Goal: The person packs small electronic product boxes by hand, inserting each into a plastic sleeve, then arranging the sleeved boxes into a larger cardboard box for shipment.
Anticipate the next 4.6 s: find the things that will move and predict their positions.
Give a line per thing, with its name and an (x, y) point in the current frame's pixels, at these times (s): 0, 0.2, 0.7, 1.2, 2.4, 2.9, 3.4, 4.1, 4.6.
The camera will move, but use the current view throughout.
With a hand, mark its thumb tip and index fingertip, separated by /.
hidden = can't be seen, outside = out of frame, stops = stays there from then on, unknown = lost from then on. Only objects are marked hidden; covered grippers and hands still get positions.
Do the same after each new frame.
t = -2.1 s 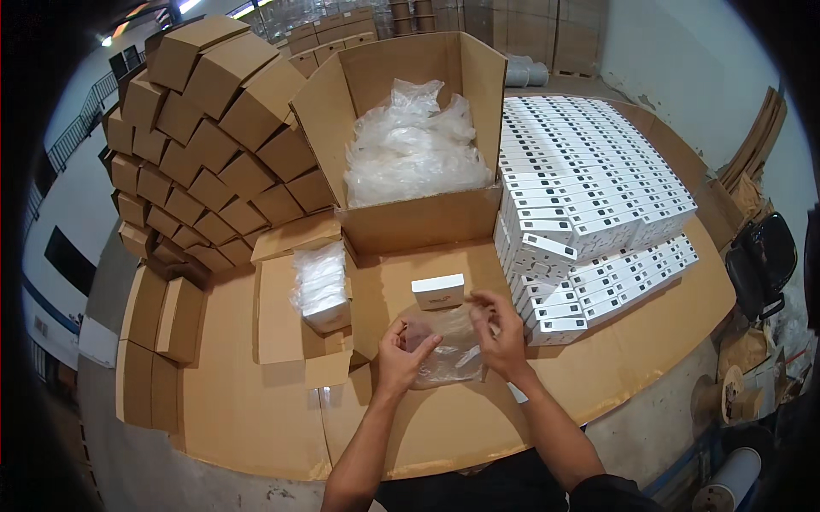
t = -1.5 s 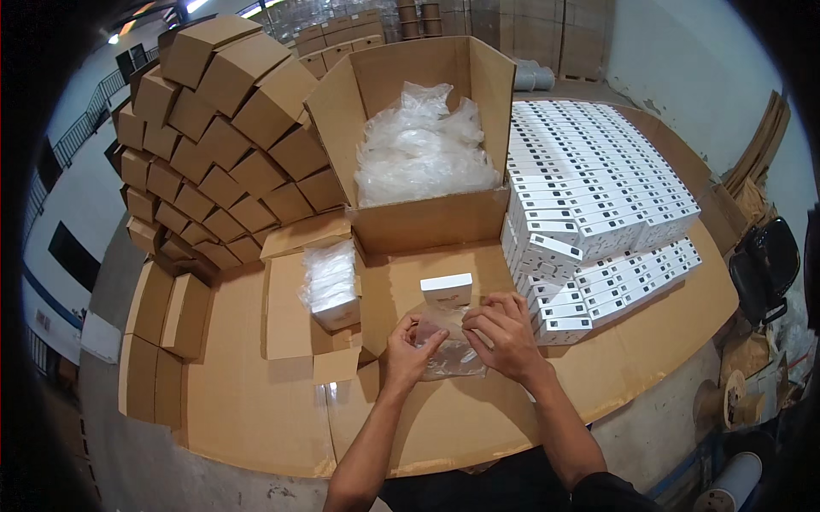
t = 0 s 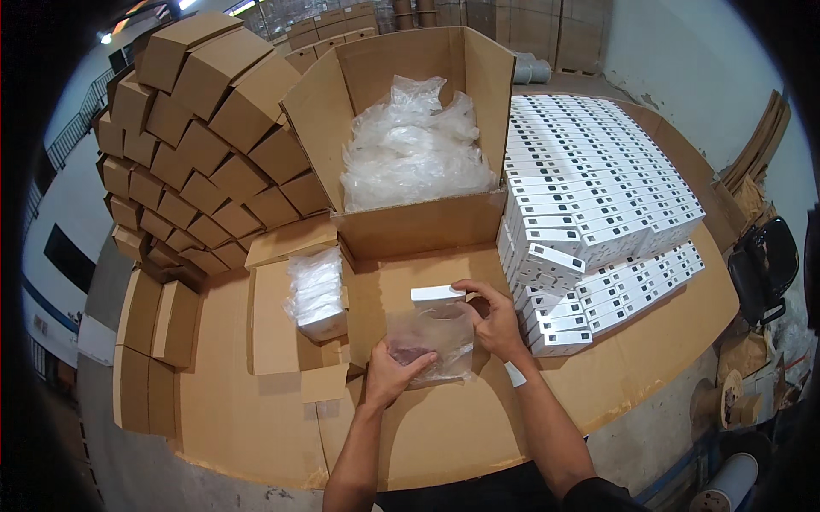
small white product box: (438, 301) (444, 287) (456, 283) (447, 300) (457, 312) (443, 309) (440, 313) (432, 316) (430, 339)
left hand: (437, 355)/(423, 339) (436, 355)/(421, 335) (437, 355)/(423, 333) (435, 350)/(424, 336) (435, 350)/(427, 337) (434, 348)/(428, 333) (415, 331)/(418, 327) (401, 323)/(413, 323) (392, 322)/(407, 314)
right hand: (463, 305)/(459, 286) (469, 299)/(471, 282) (489, 302)/(503, 284) (482, 305)/(492, 294) (494, 304)/(505, 289) (480, 303)/(489, 291) (472, 305)/(479, 295) (451, 336)/(454, 291) (453, 329)/(451, 315)

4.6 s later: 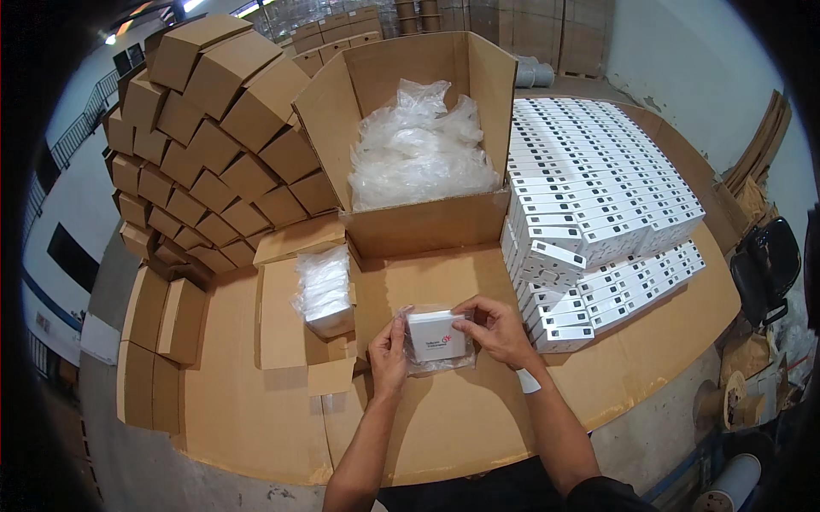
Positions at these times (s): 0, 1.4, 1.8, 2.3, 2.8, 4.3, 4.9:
small white product box: (437, 335) (441, 334) (442, 333) (440, 330) (442, 332) (420, 312) (329, 313)
clear plastic sleeve: (438, 342) (438, 333) (440, 330) (435, 327) (434, 330) (411, 312) (323, 312)
left hand: (399, 318)/(414, 311) (424, 328)/(426, 322) (419, 321)/(417, 323) (419, 314)/(413, 317) (419, 319)/(396, 303) (433, 400)/(404, 366) (437, 421)/(420, 391)
right hand: (459, 325)/(458, 312) (461, 327)/(455, 322) (463, 319)/(470, 323) (466, 328)/(457, 315) (457, 331)/(449, 314) (455, 316)/(450, 299) (377, 307)/(359, 296)

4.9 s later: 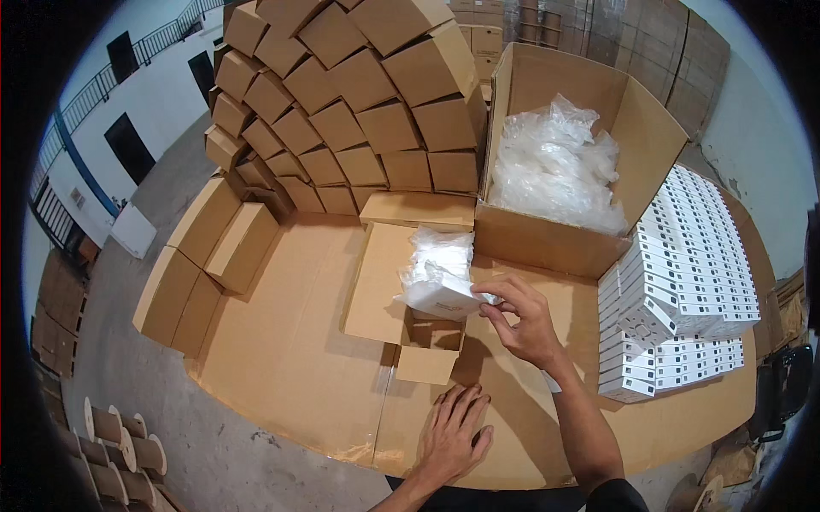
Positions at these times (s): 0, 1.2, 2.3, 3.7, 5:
small white product box: (451, 298) (434, 310) stops
clear plastic sleeve: (445, 296) (432, 305) stops
small white product box: (625, 390) (625, 390) (625, 390) (589, 391) (546, 319)
left hand: (493, 429)/(488, 397) (493, 427)/(487, 397) (507, 337)/(507, 311) (523, 342)/(526, 329) (513, 332)/(513, 308)
right hand: (490, 306)/(480, 290) (461, 315)/(455, 307) (615, 414)/(636, 384) (589, 407)/(598, 387) (549, 338)/(567, 317)

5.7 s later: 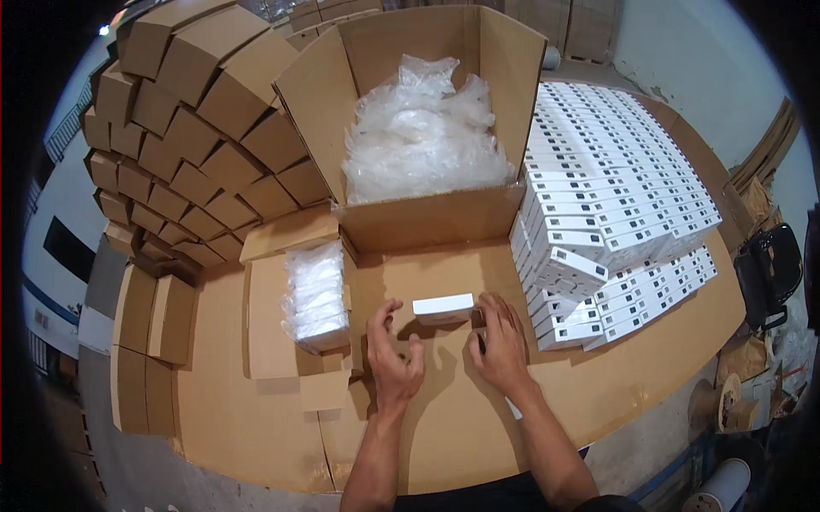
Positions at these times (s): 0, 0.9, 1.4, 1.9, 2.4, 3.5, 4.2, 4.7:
clear plastic sleeve: (427, 77) (422, 86) (413, 49) (397, 64) (461, 337) (465, 354) (451, 351) (458, 357)
left hand: (414, 337)/(396, 303) (411, 92)/(394, 95) (401, 51)/(393, 52) (369, 65)/(369, 66) (437, 322)/(433, 316) (434, 336)/(435, 340) (420, 336)/(427, 348) (430, 336)/(432, 347)
right hand: (481, 333)/(486, 302) (475, 344)/(479, 316) (474, 343)/(479, 316) (473, 342)/(479, 312) (498, 327)/(491, 318) (504, 320)/(498, 324) (488, 328)/(487, 329) (500, 320)/(495, 325)

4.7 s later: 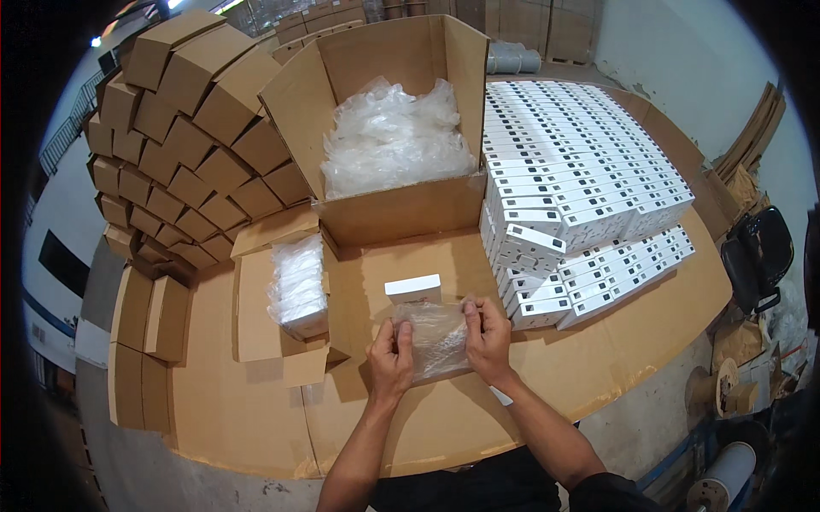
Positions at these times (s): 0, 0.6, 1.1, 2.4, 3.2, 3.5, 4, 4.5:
clear plastic sleeve: (433, 339) (416, 333) (429, 340) (432, 352) (433, 357) (432, 348) (427, 332) (423, 332)
left hand: (406, 320)/(410, 331) (401, 316)/(390, 313) (436, 335)/(405, 312) (439, 336)/(419, 315) (446, 343)/(425, 310) (446, 345)/(426, 311) (436, 349)/(421, 324) (429, 344)/(414, 323)
right hand: (471, 301)/(467, 308) (431, 333)/(445, 318) (453, 310)/(456, 305) (455, 334)/(453, 327) (438, 336)/(435, 326) (435, 337)/(428, 327) (457, 290)/(446, 278) (448, 298)/(437, 280)

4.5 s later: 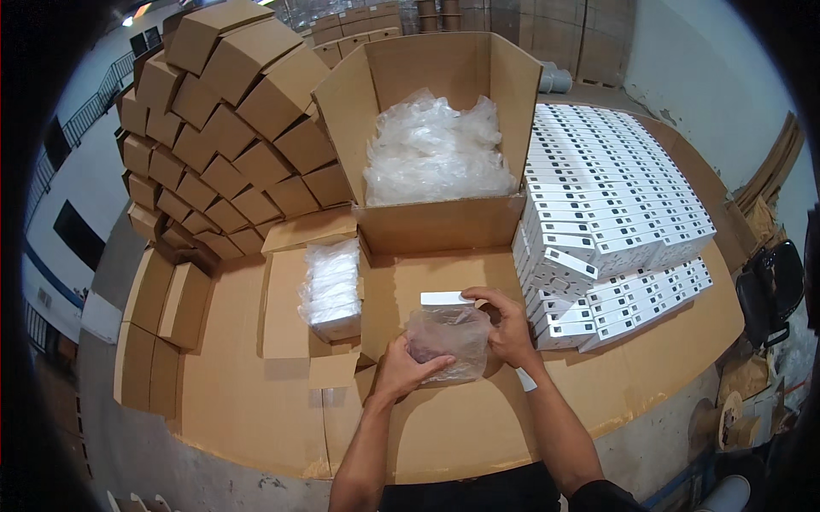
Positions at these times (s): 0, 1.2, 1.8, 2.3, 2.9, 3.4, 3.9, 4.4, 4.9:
small white product box: (447, 303) (469, 307) (457, 312) (447, 310) (445, 321) (448, 339) (452, 337) (450, 333) (445, 333)
clear plastic sleeve: (448, 344) (448, 349) (447, 346) (445, 350) (446, 351) (448, 337) (449, 330) stops
left hand: (454, 357)/(440, 335) (452, 356)/(441, 338) (451, 348)/(443, 327) (433, 325)/(432, 319) (410, 316)/(429, 314) (410, 315)/(429, 308) (407, 316)/(428, 309) (441, 329)/(430, 304) (431, 327)/(431, 321)
right hand: (476, 313)/(468, 295) (501, 308)/(512, 290) (489, 309)/(495, 296) (471, 327)/(478, 287) (469, 329)/(471, 296) (473, 325)/(471, 320) (479, 316)/(475, 308) (469, 326)/(468, 300) (467, 330)/(462, 324)

